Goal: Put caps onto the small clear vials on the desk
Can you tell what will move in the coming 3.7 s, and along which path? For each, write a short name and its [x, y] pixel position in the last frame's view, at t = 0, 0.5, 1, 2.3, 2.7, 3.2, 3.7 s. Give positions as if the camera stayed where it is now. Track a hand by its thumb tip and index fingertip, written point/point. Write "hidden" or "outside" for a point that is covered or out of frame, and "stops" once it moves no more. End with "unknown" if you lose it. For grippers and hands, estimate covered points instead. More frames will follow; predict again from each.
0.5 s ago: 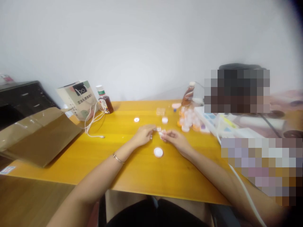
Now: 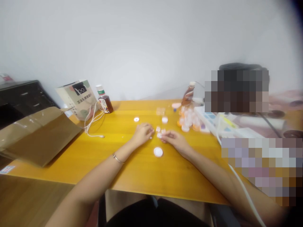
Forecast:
small clear vial: [160, 136] [159, 137] [160, 138] [160, 138] [160, 136] [158, 148] [160, 150]
small clear vial: [153, 131] [152, 132] [155, 135] [158, 138] [158, 135] [156, 147] [157, 148]
left hand: [153, 131]/[153, 132] [154, 133]/[152, 129] [156, 137]/[156, 134] [158, 140]/[163, 137] [160, 136]/[159, 134] [158, 149]/[162, 148] [158, 150]/[157, 150]
right hand: [162, 136]/[163, 136] [161, 140]/[160, 136] [161, 140]/[159, 137] [161, 138]/[162, 137] [161, 137]/[162, 137] [159, 158]/[158, 148] [158, 155]/[157, 149]

